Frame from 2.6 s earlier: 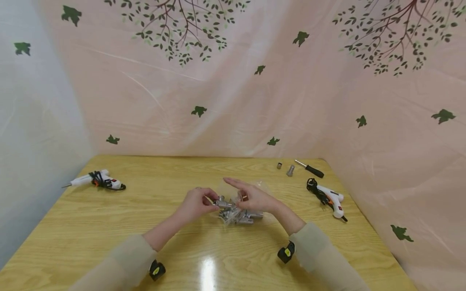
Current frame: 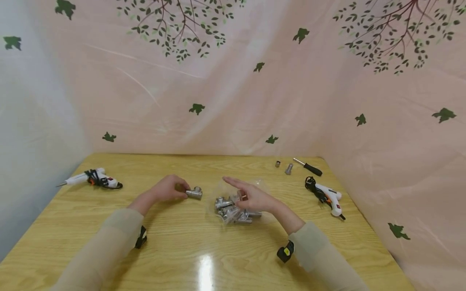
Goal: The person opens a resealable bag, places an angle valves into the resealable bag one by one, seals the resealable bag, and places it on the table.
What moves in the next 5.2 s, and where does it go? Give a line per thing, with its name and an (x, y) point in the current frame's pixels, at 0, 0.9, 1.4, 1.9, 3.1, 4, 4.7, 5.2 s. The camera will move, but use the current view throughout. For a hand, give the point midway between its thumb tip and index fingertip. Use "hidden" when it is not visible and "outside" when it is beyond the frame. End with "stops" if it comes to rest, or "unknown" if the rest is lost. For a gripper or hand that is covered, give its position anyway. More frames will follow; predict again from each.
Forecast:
clear resealable plastic bag: (239, 205) (239, 206) (239, 206) (241, 206) (239, 207) (239, 203) (230, 175) (229, 187)
metal angle valve: (194, 193) (201, 194) (225, 203) (227, 204) hidden hidden hidden hidden
left hand: (189, 194) (197, 194) (220, 203) (226, 203) (225, 222) (219, 221) (203, 148) (203, 157)
right hand: (230, 190) (229, 190) (228, 190) (230, 190) (220, 181) (219, 173) (262, 140) (261, 165)

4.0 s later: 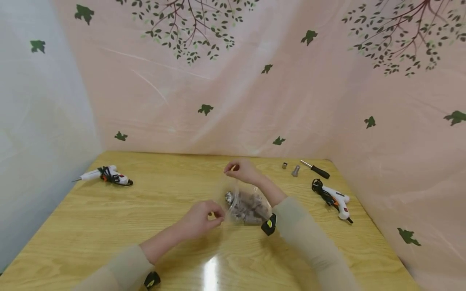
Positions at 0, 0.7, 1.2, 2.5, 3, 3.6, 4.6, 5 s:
clear resealable plastic bag: (245, 202) (237, 174) (236, 185) (234, 189) (233, 189) (232, 187) stops
left hand: (225, 219) (211, 146) (211, 156) (219, 161) (214, 164) (217, 162) (213, 161) (210, 159)
right hand: (226, 172) (269, 140) (267, 164) (222, 164) (223, 165) (230, 164) (266, 165) (280, 169)

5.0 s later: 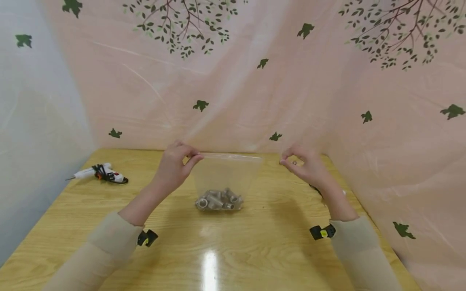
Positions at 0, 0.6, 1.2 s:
left hand: (205, 157) (201, 174) unknown
right hand: (276, 165) (251, 180) unknown

